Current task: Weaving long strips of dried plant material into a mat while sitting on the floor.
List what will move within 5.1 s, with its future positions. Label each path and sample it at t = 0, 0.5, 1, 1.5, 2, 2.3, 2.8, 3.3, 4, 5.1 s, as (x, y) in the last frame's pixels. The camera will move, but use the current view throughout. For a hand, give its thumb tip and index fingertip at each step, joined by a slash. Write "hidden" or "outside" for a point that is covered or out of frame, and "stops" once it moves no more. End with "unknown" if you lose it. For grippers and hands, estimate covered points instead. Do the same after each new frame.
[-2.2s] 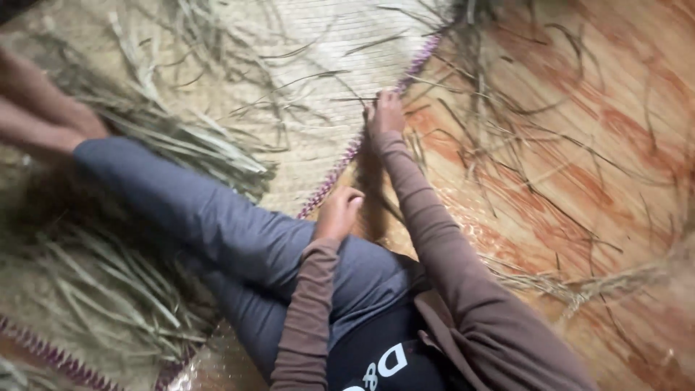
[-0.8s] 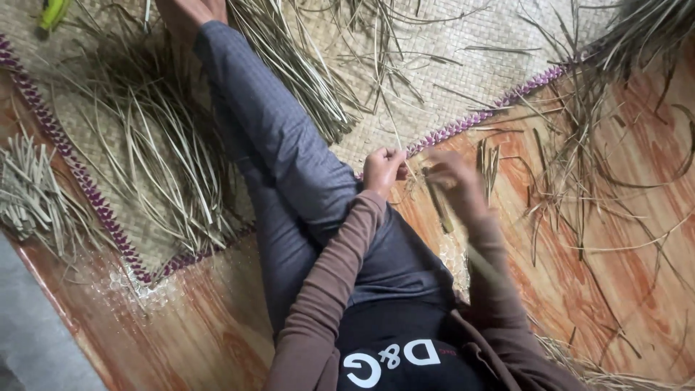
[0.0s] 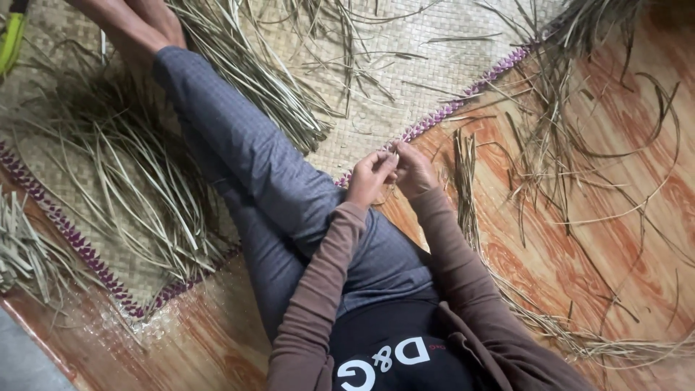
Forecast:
long dried leaf strip: (400, 148) (432, 125) (376, 159) (334, 191) (329, 199) (325, 201) (337, 193) (377, 146) (240, 46) hidden
left hand: (394, 158)/(394, 157) (395, 153)/(389, 152) (312, 178)/(312, 186) (222, 236)/(223, 235) (207, 276)/(211, 277) (211, 280)/(211, 268) (213, 251)/(214, 247) (352, 183)/(345, 181) (332, 183)/(336, 179) (336, 174)/(338, 167)
right hand: (398, 142)/(396, 140) (398, 140)/(395, 143) (412, 139)/(408, 136) (413, 140)/(408, 136) (418, 142)/(412, 138) (422, 141)/(417, 137) (484, 129)/(480, 129) (387, 142)/(366, 126) (247, 73)/(243, 60) outside/(227, 7)

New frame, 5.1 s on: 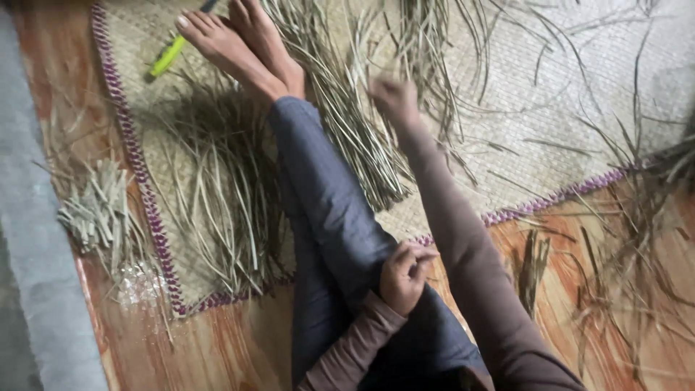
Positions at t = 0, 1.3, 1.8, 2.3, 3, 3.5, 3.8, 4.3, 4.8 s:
long dried leaf strip: hidden (447, 181) (439, 205) (437, 207) (454, 227) (454, 224) (400, 225) (384, 232) (389, 245)
left hand: (430, 261)/(435, 256) (440, 218)/(438, 211) (447, 222)/(445, 225) (445, 222)/(441, 224) (449, 236)/(450, 234) (392, 232)/(393, 234) (290, 231)/(296, 235) (250, 228)/(252, 239) (267, 252)/(255, 264)
right hand: (369, 86)/(379, 98) (451, 204)/(457, 208) (592, 368)/(595, 369) (459, 261)/(456, 242) (461, 220)/(456, 219) (489, 216)/(485, 212) (495, 217)/(490, 214) (500, 222)/(493, 219) (531, 226)/(525, 226)

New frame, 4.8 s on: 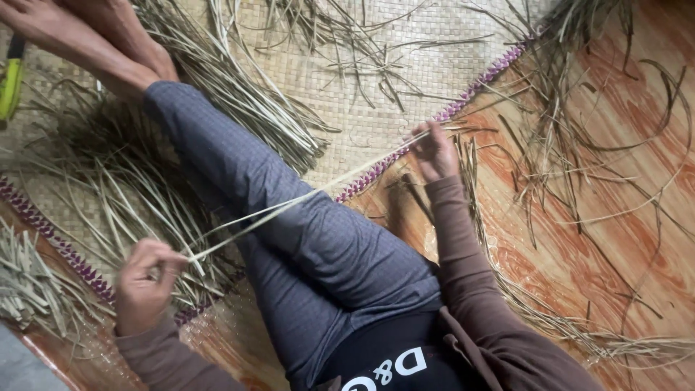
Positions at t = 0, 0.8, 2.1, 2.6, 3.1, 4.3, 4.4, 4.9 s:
long dried leaf strip: (306, 197) (339, 189) (233, 72) hidden hidden hidden hidden hidden
left hand: (181, 254)/(176, 270) (328, 190)/(318, 193) (320, 195)/(323, 191) (337, 194)/(338, 190) (369, 170)/(369, 169) (411, 204)/(410, 197) stops
right hand: (437, 123)/(432, 125) (360, 169)/(364, 161) (235, 86)/(231, 77) (271, 95)/(263, 76) (392, 124)/(390, 106) (475, 9)/outside (427, 18)/outside (348, 64)/(352, 28)

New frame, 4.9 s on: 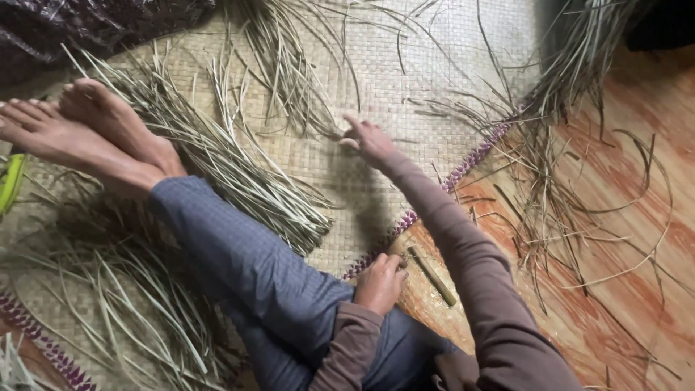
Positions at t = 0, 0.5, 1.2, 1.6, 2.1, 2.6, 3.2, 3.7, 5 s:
right hand: (338, 142)/(341, 111) (431, 130)/(452, 119) (396, 185)/(405, 163) (416, 184)/(422, 182) (487, 172)/(499, 173) (398, 114)/(392, 89) (384, 159)/(380, 152) (390, 170)/(390, 162) (368, 148)/(360, 126)

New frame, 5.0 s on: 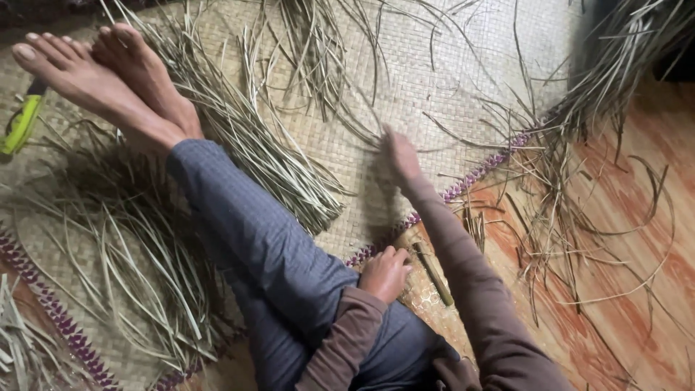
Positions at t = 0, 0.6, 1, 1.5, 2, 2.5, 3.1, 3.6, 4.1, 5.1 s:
thin dried leaf strip: (369, 111) (387, 151) (392, 241) (376, 242) (377, 232) (381, 251) (392, 245) (375, 235) (379, 240) (371, 227)
left hand: (407, 270)/(404, 262) (402, 254)/(399, 249) (392, 254)/(395, 235) (397, 259)/(398, 255) (371, 246)/(372, 247) (382, 250)/(383, 252) (389, 248)/(387, 256) (261, 256)/(269, 259) (244, 257)/(254, 253) (327, 254)/(327, 246)
right hand: (386, 148)/(381, 124) (404, 164)/(412, 163) (398, 261)/(401, 241) outside (408, 263)/(400, 279) (402, 241)/(392, 246) (399, 239)/(393, 234) (444, 220)/(437, 215) (468, 221)/(460, 215) (454, 219)/(450, 215)

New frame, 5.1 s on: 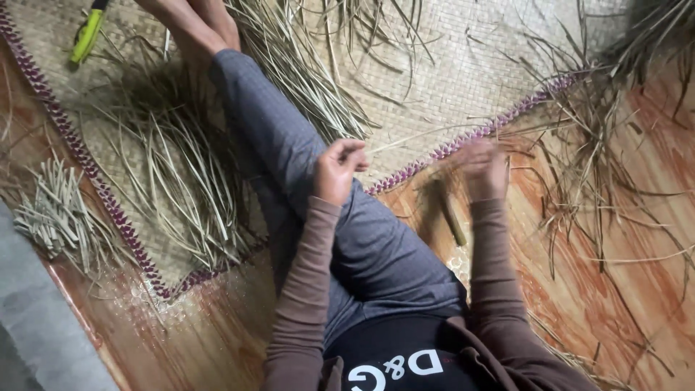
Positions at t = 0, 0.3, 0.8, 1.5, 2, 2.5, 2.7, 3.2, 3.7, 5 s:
thin dried leaf strip: (407, 139) (393, 170) (419, 143) (291, 52) hidden hidden hidden hidden hidden hidden
left hand: (362, 152)/(362, 145) (373, 156)/(370, 152) (386, 166)/(383, 165) (352, 150)/(352, 143) (362, 154)/(363, 150) (370, 154)/(373, 151) (371, 152)/(374, 148) (372, 149)/(374, 145) (376, 151)/(377, 148) (434, 249)/(436, 256)
right hand: (496, 146)/(492, 141) (401, 182)/(441, 143) (444, 116)/(441, 100) (301, 78)/(295, 69) (345, 61)/(335, 49) (301, 74)/(294, 74) (310, 76)/(309, 68) (318, 70)/(306, 51) (369, 55)/(367, 45) (325, 64)/(316, 57)

